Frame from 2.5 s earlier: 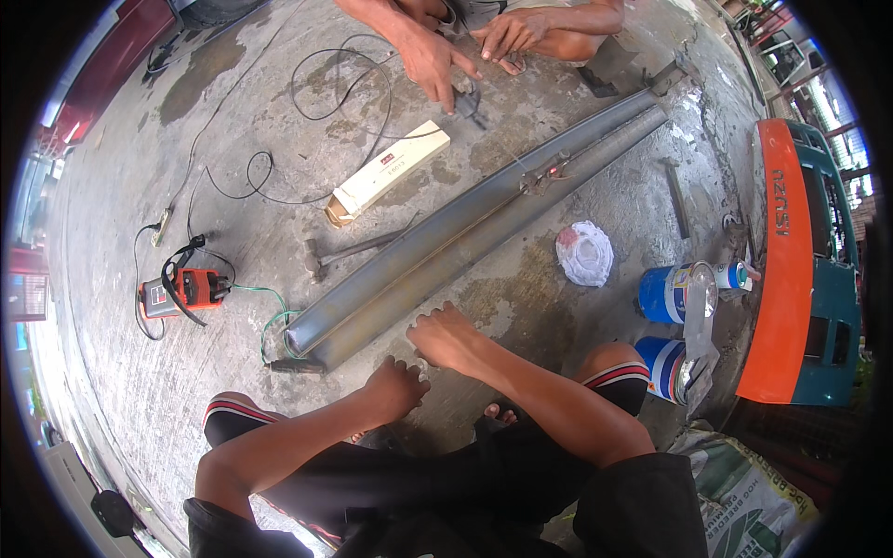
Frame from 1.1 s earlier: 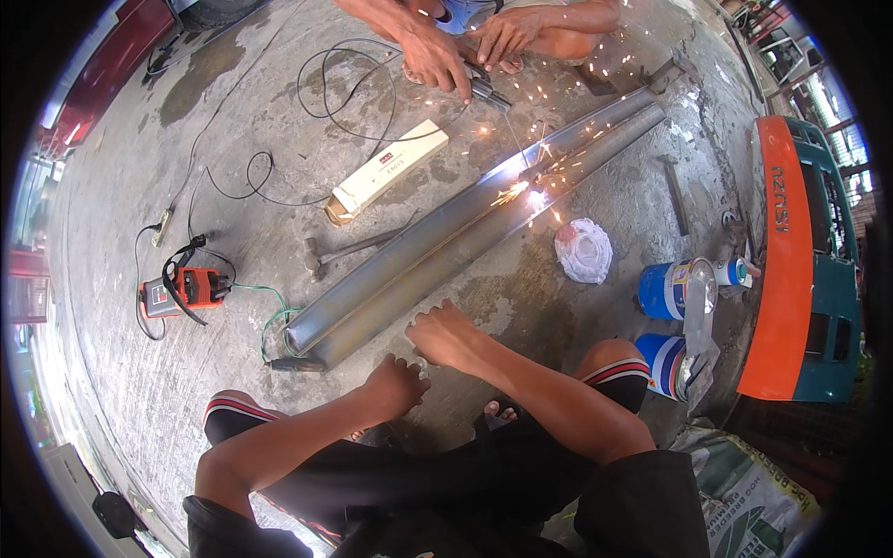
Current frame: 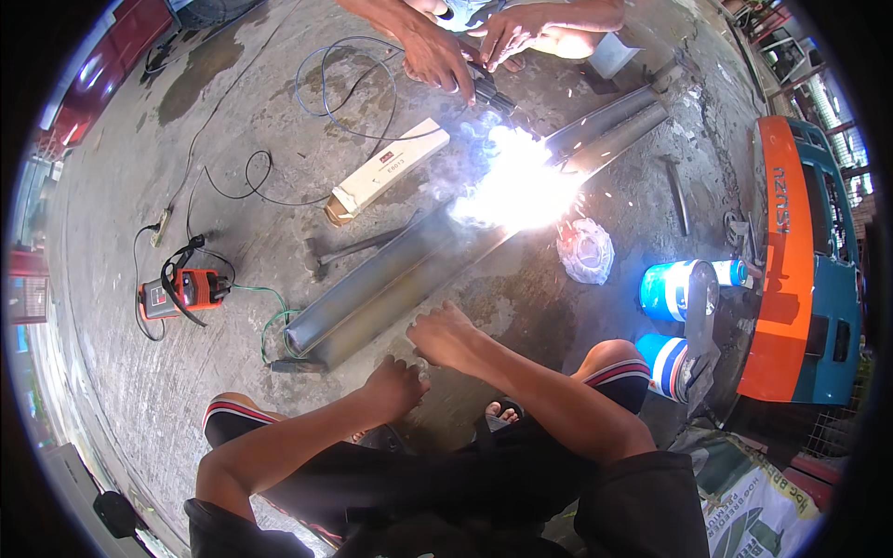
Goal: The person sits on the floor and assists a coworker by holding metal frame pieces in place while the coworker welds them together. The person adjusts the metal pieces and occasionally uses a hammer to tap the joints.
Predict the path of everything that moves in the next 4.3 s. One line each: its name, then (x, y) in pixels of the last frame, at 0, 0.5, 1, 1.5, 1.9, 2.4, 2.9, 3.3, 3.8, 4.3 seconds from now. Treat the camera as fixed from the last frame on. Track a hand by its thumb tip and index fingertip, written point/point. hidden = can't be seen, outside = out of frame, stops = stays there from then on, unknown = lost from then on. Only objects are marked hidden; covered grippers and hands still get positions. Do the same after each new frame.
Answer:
left hand: (414, 405)/(414, 389) (414, 401)/(415, 384) (414, 401)/(415, 384) (413, 402)/(417, 384) (412, 400)/(416, 382) (409, 399)/(416, 380) (408, 398)/(409, 384) (410, 399)/(416, 381) (456, 378)/(453, 363) (451, 385)/(472, 357)
right hand: (423, 351)/(425, 342) (428, 342)/(427, 340) (428, 342)/(427, 342) (426, 345)/(426, 342) (427, 343)/(427, 342) (422, 343)/(425, 338) (418, 339)/(420, 336) (420, 341)/(421, 337) (514, 199)/(517, 186) (578, 151)/(572, 157)

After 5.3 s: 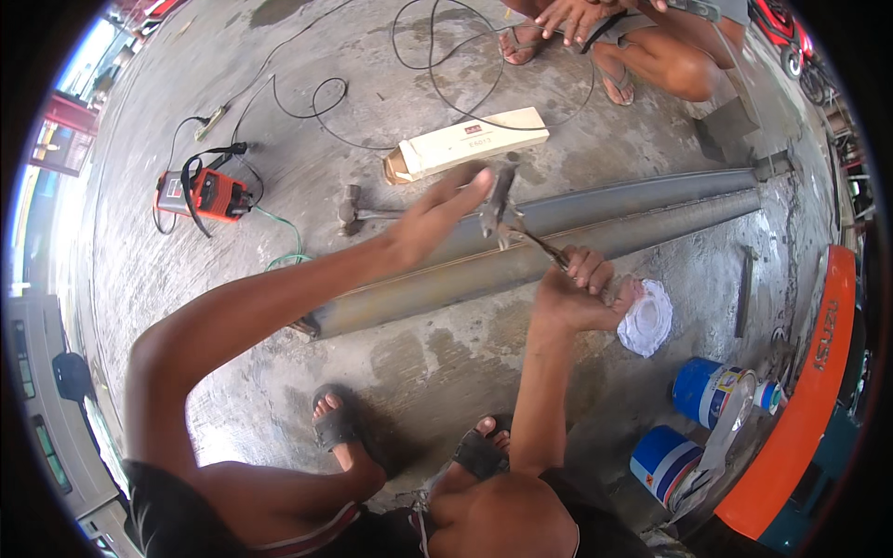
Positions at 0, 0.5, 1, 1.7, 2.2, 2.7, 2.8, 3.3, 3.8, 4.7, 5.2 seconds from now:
metal locking pliers: (519, 230) (484, 262) (487, 276) (486, 274) (493, 274) (469, 259) (479, 260) stops
left hand: (482, 169)/(487, 177) (461, 169)/(477, 229) (458, 224)/(501, 190) (481, 307)/(477, 235) (483, 288)/(480, 259) (466, 292)/(454, 255) (466, 344)/(468, 316) (437, 451)/(449, 446) (446, 456)/(456, 448) (433, 449)/(440, 445) (437, 452)/(438, 443)
right hand: (630, 278)/(596, 295) (540, 304)/(525, 324) (500, 296)/(515, 208) (493, 269)/(476, 234) (489, 248)/(471, 254) (494, 235)/(479, 234) (505, 242)/(494, 222) (495, 336)/(509, 316) (468, 419)/(470, 404) (493, 409)/(488, 400) (490, 422)/(482, 402)

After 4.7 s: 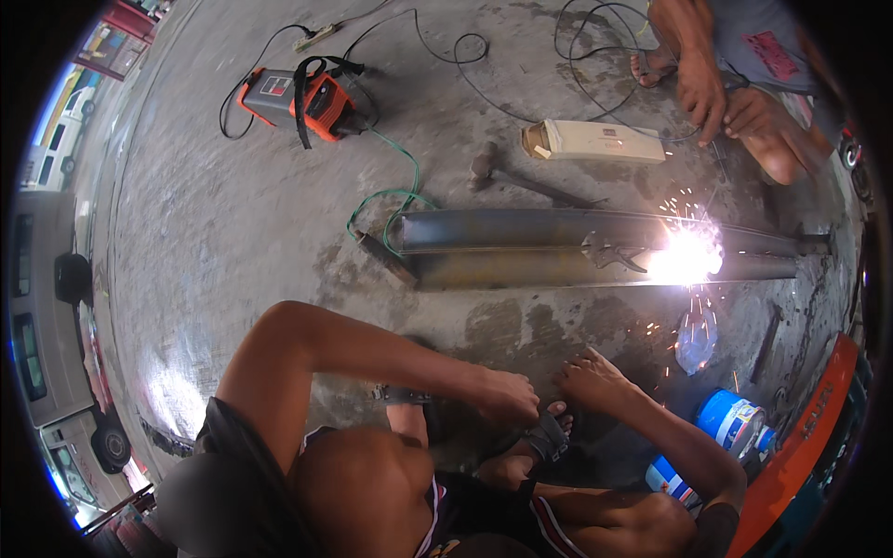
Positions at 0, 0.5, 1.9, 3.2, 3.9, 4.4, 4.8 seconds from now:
left hand: (504, 422)/(511, 418) (507, 425)/(507, 417) (483, 411)/(502, 408) stops
right hand: (565, 390)/(560, 381) (557, 402)/(552, 383) (562, 315)/(566, 304) (635, 301)/(657, 306) (668, 294)/(674, 286) (653, 302)/(660, 295) (655, 301)/(663, 292)

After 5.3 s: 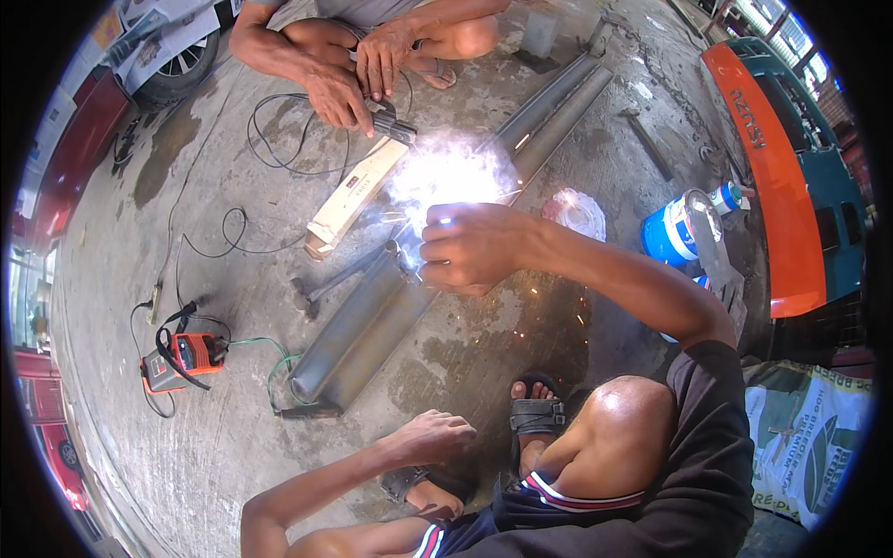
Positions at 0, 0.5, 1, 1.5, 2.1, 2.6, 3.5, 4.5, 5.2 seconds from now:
right hand: (448, 276)/(452, 268) (443, 296)/(451, 283) (446, 300)/(455, 288) (450, 300)/(458, 288) (522, 402)/(515, 397) (509, 400)/(508, 399) (450, 346)/(448, 340) (445, 345)/(443, 335) (449, 344)/(445, 332)

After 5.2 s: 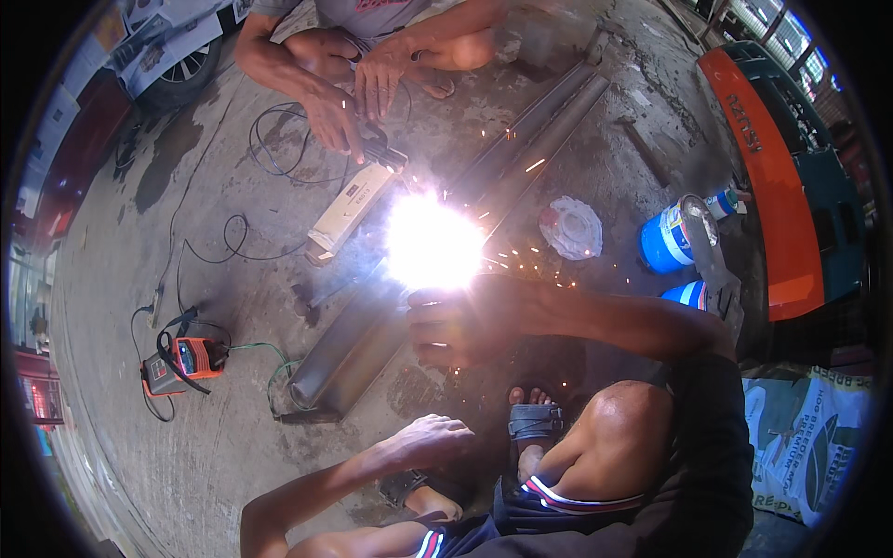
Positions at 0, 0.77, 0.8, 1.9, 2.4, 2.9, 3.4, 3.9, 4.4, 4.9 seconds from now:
left hand: (459, 458)/(471, 437) (461, 457)/(470, 443) (461, 457)/(470, 443) (383, 442)/(389, 422) (376, 431)/(373, 411) (399, 430)/(399, 409) (400, 434)/(401, 414) (398, 438)/(400, 418) (400, 439)/(402, 419) (409, 456)/(413, 436)
right hand: (446, 348)/(443, 337) (489, 401)/(486, 394) (499, 401)/(497, 395) (472, 430)/(467, 417) (561, 317)/(582, 288) (584, 474)/(605, 423) (596, 449)/(620, 399) (579, 453)/(603, 403) (572, 464)/(599, 411) outside/(537, 515)

